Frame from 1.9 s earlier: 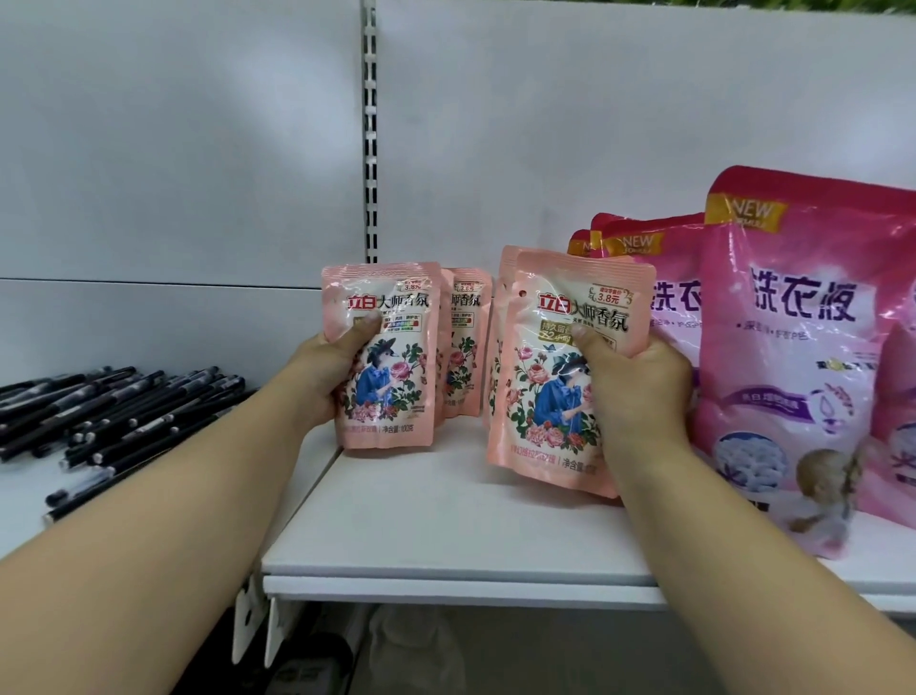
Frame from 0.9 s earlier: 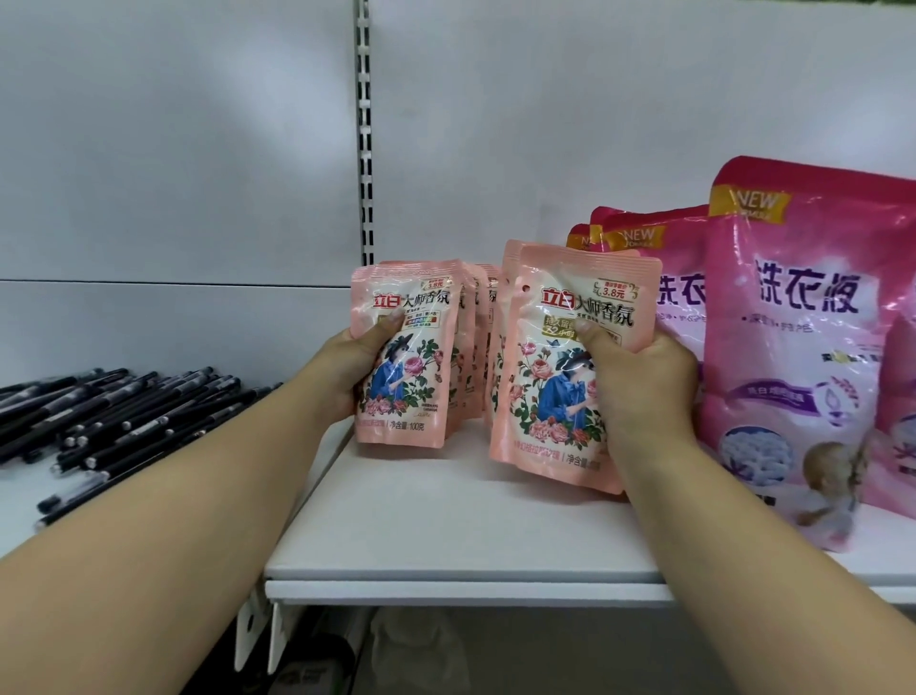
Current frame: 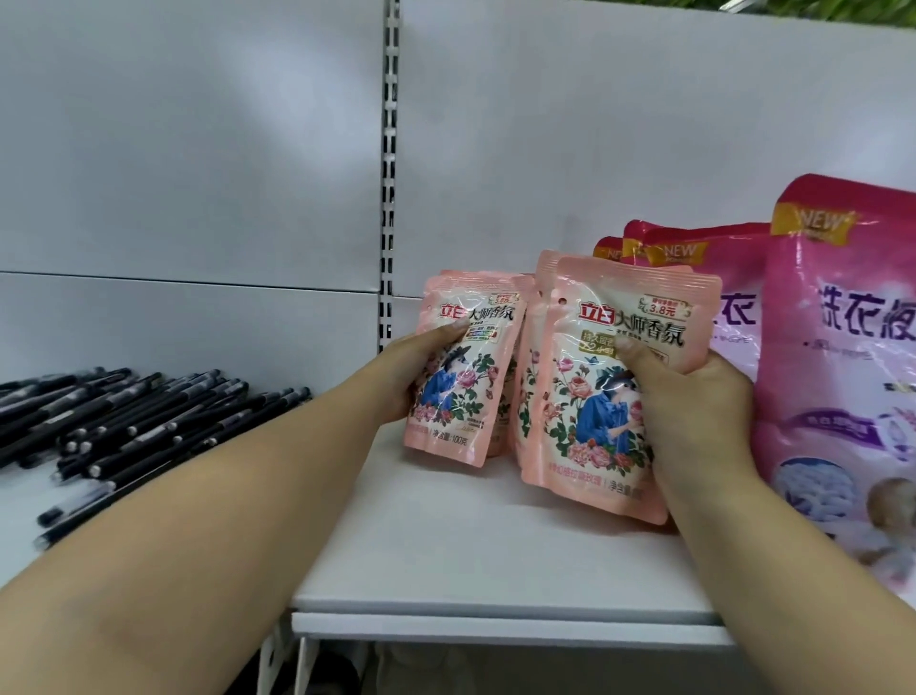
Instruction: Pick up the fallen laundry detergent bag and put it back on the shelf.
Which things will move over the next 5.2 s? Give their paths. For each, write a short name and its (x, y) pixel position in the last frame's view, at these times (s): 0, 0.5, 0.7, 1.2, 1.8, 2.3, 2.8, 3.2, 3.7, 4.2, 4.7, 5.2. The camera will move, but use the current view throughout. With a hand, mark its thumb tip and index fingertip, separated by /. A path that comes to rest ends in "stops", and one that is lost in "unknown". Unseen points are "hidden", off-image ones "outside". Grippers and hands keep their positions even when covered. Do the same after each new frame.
small peach floral detergent pouch: (464, 370) (418, 363) (421, 367) (417, 369) (423, 371) (411, 362) (414, 382) (421, 387) (421, 400) (435, 418) stops
small peach floral detergent pouch: (618, 387) (617, 386) (617, 387) (546, 371) (542, 367) (538, 370) (602, 402) (617, 411) (638, 427) (645, 346) stops
small peach floral detergent pouch: (505, 381) (468, 369) (471, 371) hidden hidden hidden hidden hidden hidden hidden (431, 335) (429, 315)
small peach floral detergent pouch: (532, 361) (529, 360) (528, 362) hidden hidden hidden hidden hidden hidden hidden (532, 329) (555, 326)
left hand: (471, 327)/(474, 345) (427, 321)/(419, 339) (427, 323)/(422, 340) (417, 306)/(408, 330) (422, 301)/(382, 304) (431, 392)/(386, 395) (432, 447)/(412, 445) (461, 371)/(405, 356) (555, 296)/(470, 287) (483, 218)/(444, 228) (445, 299)/(435, 283) unknown
right hand: (612, 334)/(620, 330) (613, 334)/(619, 330) (613, 333)/(623, 332) (555, 322)/(576, 329) (544, 310)/(609, 308) (533, 377)/(566, 386) (595, 425)/(590, 428) (631, 307)/(638, 250) (663, 291)/(614, 280) (586, 184)/(586, 183) (534, 293)/(529, 296) unknown

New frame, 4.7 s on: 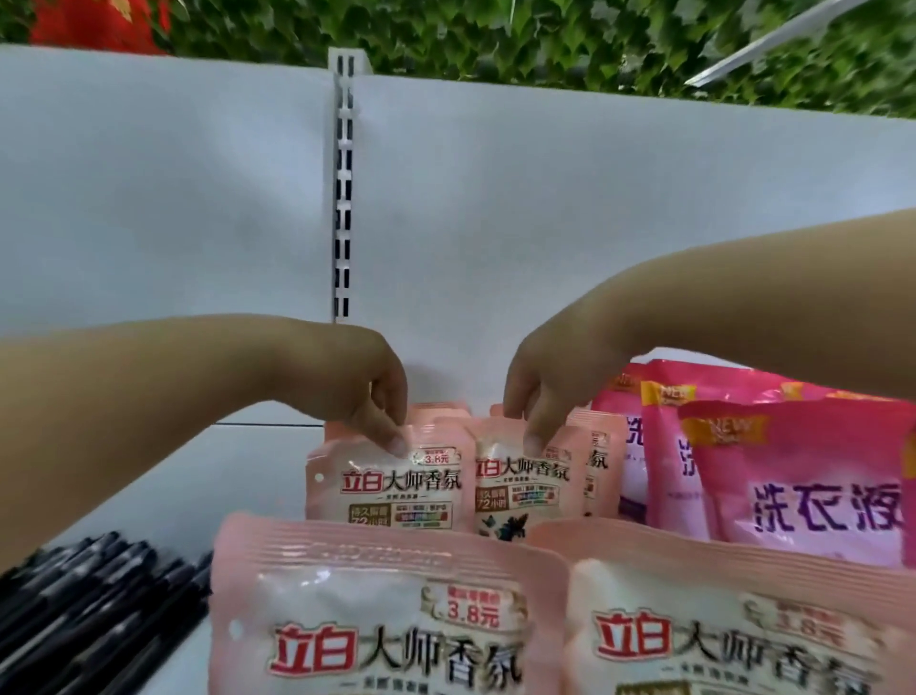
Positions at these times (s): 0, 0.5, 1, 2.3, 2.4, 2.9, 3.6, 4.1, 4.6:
small peach floral detergent pouch: (386, 638) (386, 638) (386, 638) (386, 638) (386, 638) (386, 638) (386, 638) (386, 638) outside
small peach floral detergent pouch: (737, 645) (737, 645) (737, 645) (737, 645) (737, 645) (737, 645) (737, 645) (737, 645) outside
small peach floral detergent pouch: (392, 502) (385, 494) (376, 483) (376, 483) (376, 483) (376, 483) (389, 460) hidden hidden
small peach floral detergent pouch: (527, 484) (557, 483) (589, 482) (589, 482) (589, 482) (591, 485) (642, 495) hidden hidden
small peach floral detergent pouch: (401, 418) (401, 418) (401, 418) (384, 438) (388, 434) (387, 427) hidden hidden hidden
small peach floral detergent pouch: (601, 459) (601, 459) (601, 459) (542, 427) (543, 422) (512, 431) hidden hidden hidden

